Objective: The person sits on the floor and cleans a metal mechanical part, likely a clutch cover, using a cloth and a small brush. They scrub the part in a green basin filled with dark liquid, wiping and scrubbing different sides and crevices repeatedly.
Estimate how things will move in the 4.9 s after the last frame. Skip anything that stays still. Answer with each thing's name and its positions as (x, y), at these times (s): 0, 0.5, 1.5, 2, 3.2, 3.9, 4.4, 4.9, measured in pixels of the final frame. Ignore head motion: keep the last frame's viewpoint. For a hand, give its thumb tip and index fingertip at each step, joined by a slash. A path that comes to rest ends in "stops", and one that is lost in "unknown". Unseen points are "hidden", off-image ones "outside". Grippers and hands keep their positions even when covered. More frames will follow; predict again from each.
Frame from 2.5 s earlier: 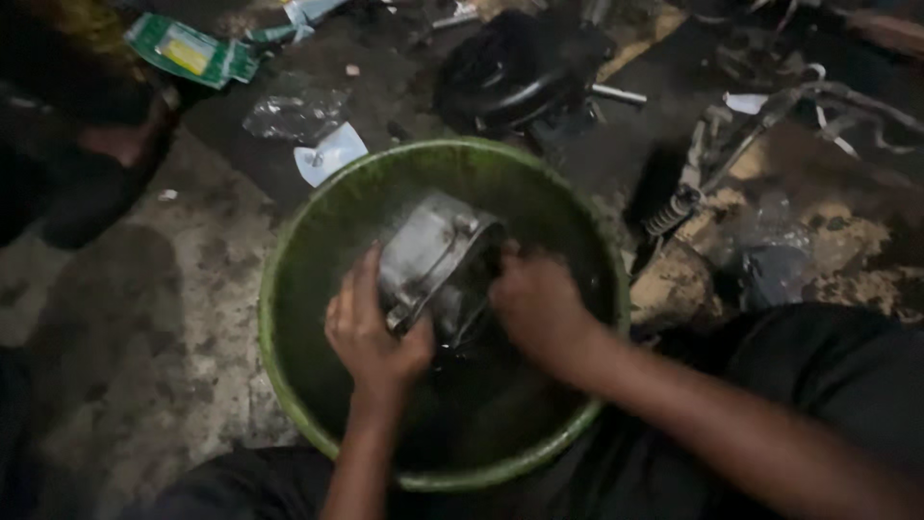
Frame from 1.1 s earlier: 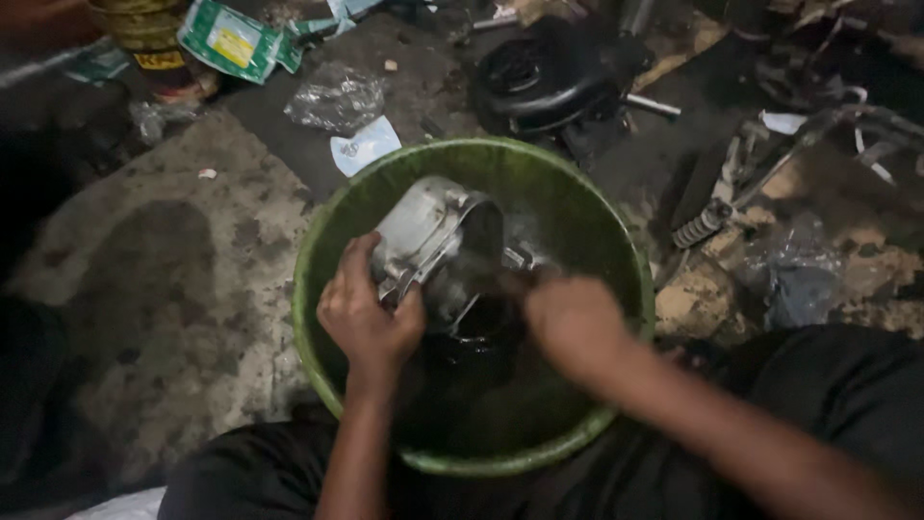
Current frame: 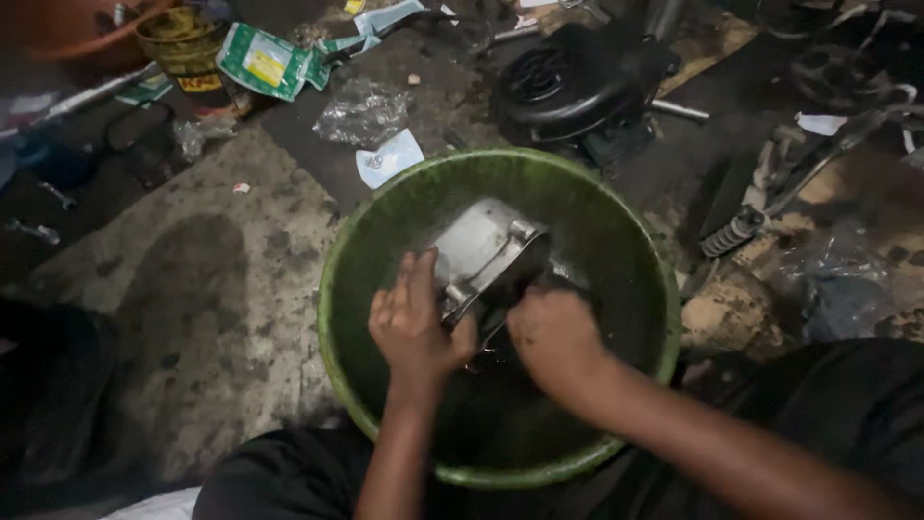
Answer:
silver metal engine cover: (488, 272) (472, 250) (529, 288) (427, 282) (484, 274) (496, 272) (449, 286) (474, 315)
black-handled cleaning brush: (520, 289) (621, 167) (601, 164) (536, 314) (543, 306) (532, 289) (611, 231) (528, 268)
left hand: (456, 309)/(424, 249) (406, 283)/(391, 254) (466, 275)/(435, 303) (407, 279)/(386, 316) (496, 277)/(462, 310) (521, 299)/(487, 322) (377, 259)/(368, 312) (397, 264)/(378, 316)
right hand: (520, 325)/(523, 325) (607, 197)/(610, 199) (588, 211)/(586, 200) (582, 341)/(579, 336) (564, 341)/(568, 329) (543, 325)/(541, 318) (620, 238)/(620, 240) (562, 301)/(554, 280)

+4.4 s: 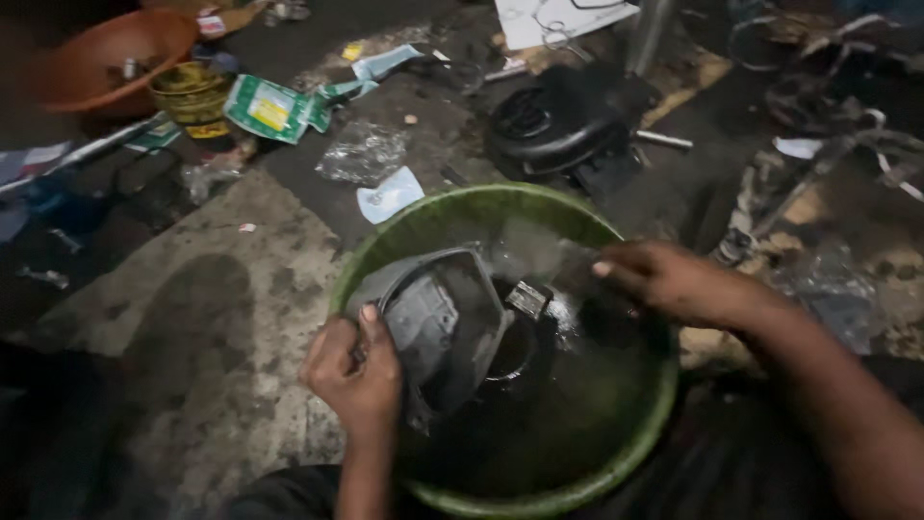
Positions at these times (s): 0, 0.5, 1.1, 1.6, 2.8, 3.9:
silver metal engine cover: (433, 326) (458, 353) (377, 344) (299, 358) (357, 359) (440, 376)
black-handled cleaning brush: (585, 264) (510, 304) (561, 324) hidden (595, 324) hidden
left hand: (364, 304)/(357, 356) (383, 308)/(367, 359) (260, 324)/(290, 370) (155, 366)/(215, 396) (244, 330)/(268, 386) (378, 323)/(357, 376)
right hand: (591, 271)/(594, 272) (543, 334)/(534, 314) (590, 320)/(599, 319) (506, 363)/(493, 358) (509, 335)/(520, 327) (475, 370)/(474, 330)

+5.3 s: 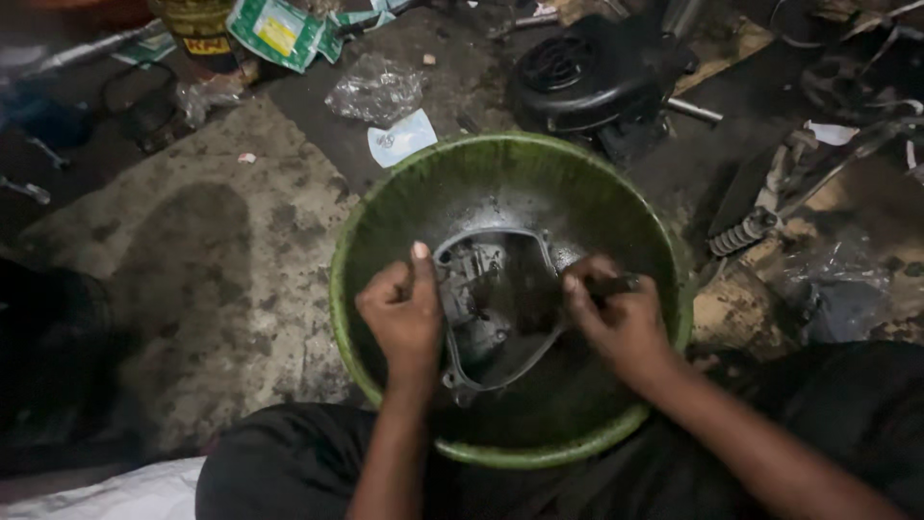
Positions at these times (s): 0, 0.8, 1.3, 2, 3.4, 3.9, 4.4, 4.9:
silver metal engine cover: (495, 306) (499, 320) (503, 321) (519, 326) (510, 310) (500, 309) (498, 295) (501, 305)
black-handled cleaning brush: (566, 293) (577, 296) (567, 307) (561, 335) (589, 293) (566, 327) (579, 297) (559, 298)
left hand: (422, 251)/(401, 303) (427, 255)/(407, 308) (439, 252)/(410, 302) (453, 254)/(438, 303) (432, 242)/(416, 296) (420, 241)/(412, 291) (422, 237)/(414, 290) (426, 243)/(420, 292)
right hand: (569, 284)/(570, 290) (590, 281)/(584, 275) (573, 303)/(565, 313) (547, 335)/(540, 339) (603, 286)/(592, 287) (588, 293)/(576, 313) (599, 287)/(592, 296) (599, 292)/(576, 288)

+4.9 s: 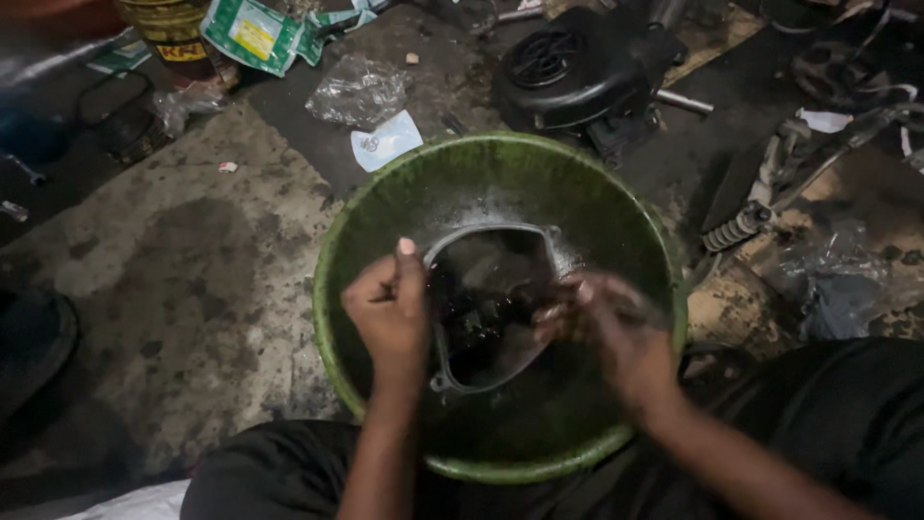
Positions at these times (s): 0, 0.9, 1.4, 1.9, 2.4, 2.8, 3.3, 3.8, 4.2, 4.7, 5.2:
silver metal engine cover: (488, 306) (487, 302) (486, 311) (488, 310) (491, 305) (488, 301) (444, 226) (499, 48) (466, 285) (486, 292) (489, 293)
black-handled cleaning brush: (549, 296) (554, 300) (561, 302) (548, 314) (557, 292) (560, 300) (786, 207) (862, 201) (818, 216) (666, 316) (629, 307)
left hand: (407, 243)/(403, 295) (412, 240)/(397, 293) (420, 242)/(394, 298) (427, 243)/(402, 297) (412, 242)/(396, 297) (399, 239)/(395, 293) (542, 279)/(472, 305) (639, 184)/(499, 199) (380, 215)/(364, 282) (416, 215)/(392, 277) (455, 232)/(421, 283)
right hand: (590, 289)/(567, 285) (587, 296)/(568, 286) (586, 294)/(576, 299) (556, 323)/(543, 317) (584, 293)/(570, 293) (570, 314)/(554, 303) (819, 186)/(792, 190) (862, 185)/(843, 185) (814, 199)/(783, 202) (646, 303)/(632, 300) (608, 312)/(598, 301)

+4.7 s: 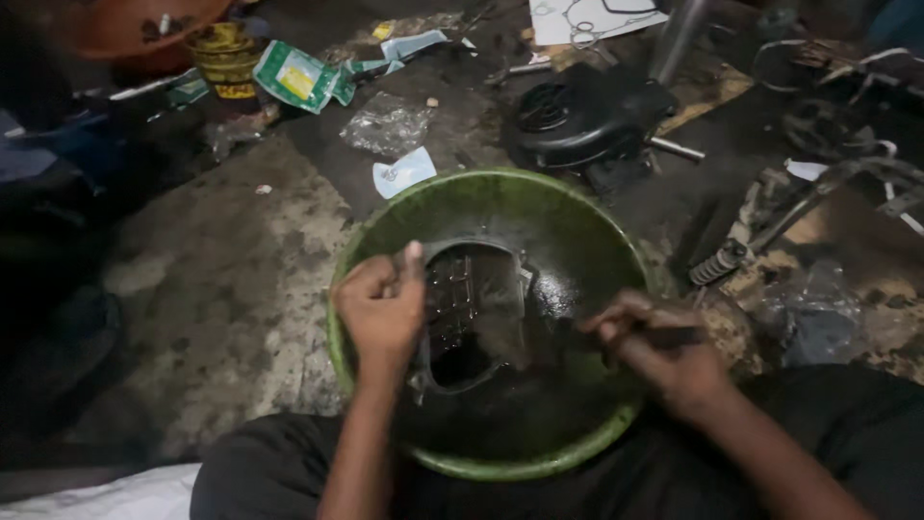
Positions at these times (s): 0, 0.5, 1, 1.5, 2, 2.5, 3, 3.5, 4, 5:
silver metal engine cover: (469, 315) (467, 315) (460, 251) (485, 116) (417, 257) (432, 303) (443, 290) (439, 298) stops
black-handled cleaning brush: (585, 331) (546, 332) (717, 268) (747, 269) (687, 291) (614, 351) (656, 304) stops
left hand: (411, 247)/(389, 299) (440, 261)/(410, 304) (514, 272)/(470, 303) (616, 200)/(455, 247) (439, 243)/(405, 287) (424, 267)/(405, 308) (431, 260)/(412, 301) stops
right hand: (608, 329)/(597, 327) (576, 337)/(568, 327) (757, 245)/(721, 252) (760, 244)/(730, 245) (648, 265)/(638, 263) (589, 431)/(604, 391) (547, 358)/(525, 316) (517, 339)/(526, 345) (512, 342)/(518, 345) (512, 325)/(507, 311)

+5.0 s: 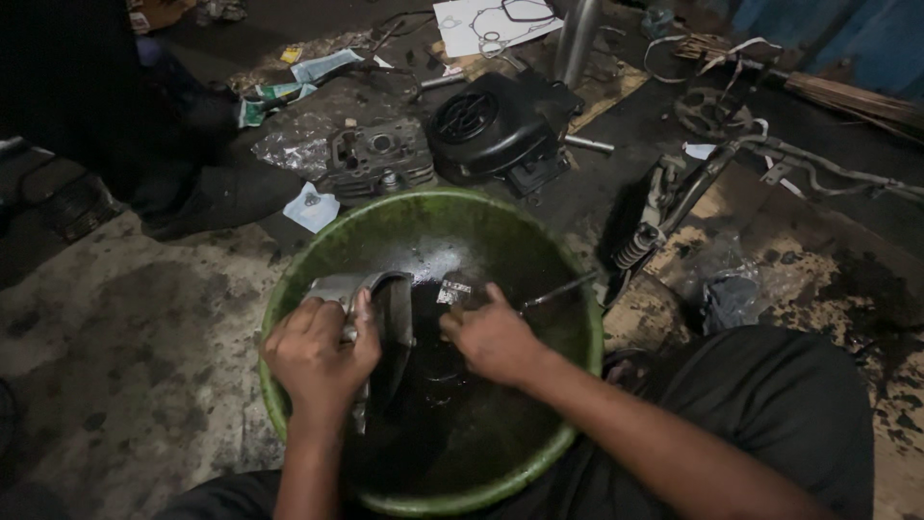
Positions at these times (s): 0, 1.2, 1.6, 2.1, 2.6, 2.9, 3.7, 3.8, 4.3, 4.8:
silver metal engine cover: (368, 329) (333, 325) (361, 336) (351, 339) (342, 332) (354, 335) (445, 269) (434, 271) (425, 297) (383, 297)
black-handled cleaning brush: (541, 299) (558, 258) (575, 269) (719, 303) (783, 320) hidden hidden hidden hidden hidden
left hand: (359, 293)/(342, 333) (297, 295)/(285, 345) (262, 289)/(261, 350) (264, 292)/(252, 358) (266, 283)/(264, 343) (281, 284)/(274, 359) (355, 374)/(337, 364) (356, 353)/(330, 328) (388, 356)/(353, 315) (371, 349)/(376, 356)
right hand: (455, 340)/(448, 326) (493, 305)/(474, 275) (497, 292)/(488, 274) (613, 301)/(621, 300) (633, 251)/(638, 245) (584, 291)/(590, 227) (528, 242)/(539, 186) (538, 255)/(536, 194) (539, 274)/(523, 219) (639, 357)/(611, 272)

